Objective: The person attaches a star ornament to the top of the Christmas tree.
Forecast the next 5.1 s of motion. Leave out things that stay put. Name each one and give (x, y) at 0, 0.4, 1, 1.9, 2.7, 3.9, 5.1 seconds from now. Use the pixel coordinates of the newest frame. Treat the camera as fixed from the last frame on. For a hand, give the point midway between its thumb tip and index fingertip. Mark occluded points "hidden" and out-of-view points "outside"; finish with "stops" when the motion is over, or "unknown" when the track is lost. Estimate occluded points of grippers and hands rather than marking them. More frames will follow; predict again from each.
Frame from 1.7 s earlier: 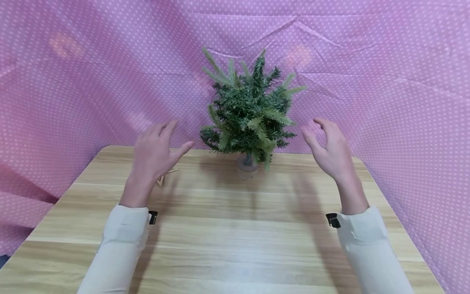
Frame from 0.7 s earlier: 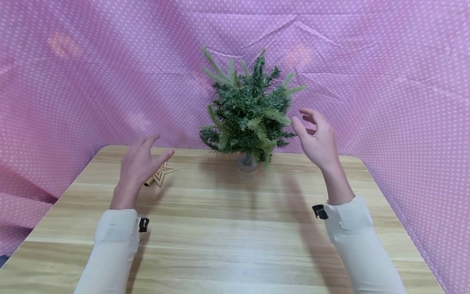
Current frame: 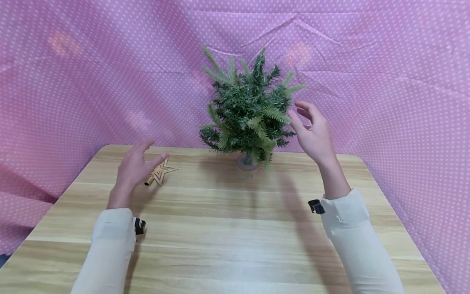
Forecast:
gold star tree topper: (159, 170) (159, 170) (159, 170) (159, 170) (159, 169) (160, 170) (157, 158)
left hand: (157, 146) (155, 149) (152, 156) (149, 163) (149, 164) (151, 168) (148, 157)
right hand: (287, 107) (284, 103) (282, 99) (278, 97) (275, 92) stops

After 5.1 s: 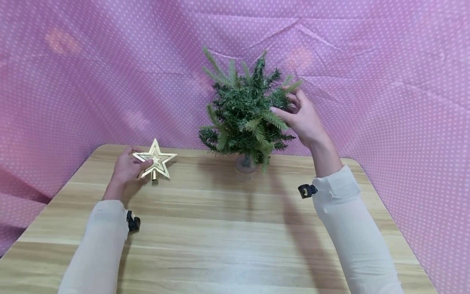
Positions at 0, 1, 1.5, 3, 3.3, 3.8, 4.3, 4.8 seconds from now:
gold star tree topper: (156, 159) (161, 141) (165, 121) (178, 74) (184, 71) (197, 65) (209, 58) (217, 48)
left hand: (146, 157) (151, 139) (152, 118) (160, 71) (166, 68) (179, 63) (192, 57) (201, 48)

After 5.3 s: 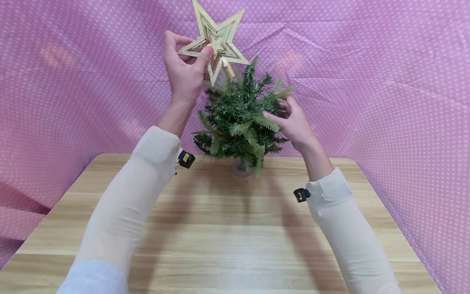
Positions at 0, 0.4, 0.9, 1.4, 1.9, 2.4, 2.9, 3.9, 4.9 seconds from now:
gold star tree topper: (215, 43) (225, 35) (237, 29) (244, 31) (247, 32) (250, 35) (253, 46) stops
left hand: (198, 46) (208, 39) (220, 31) (229, 31) (231, 33) (233, 34) (236, 42) stops

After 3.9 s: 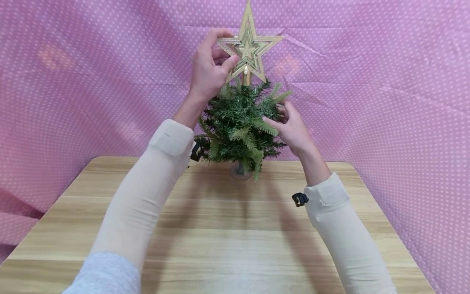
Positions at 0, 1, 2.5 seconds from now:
left hand: (233, 49) (235, 48) (223, 40)

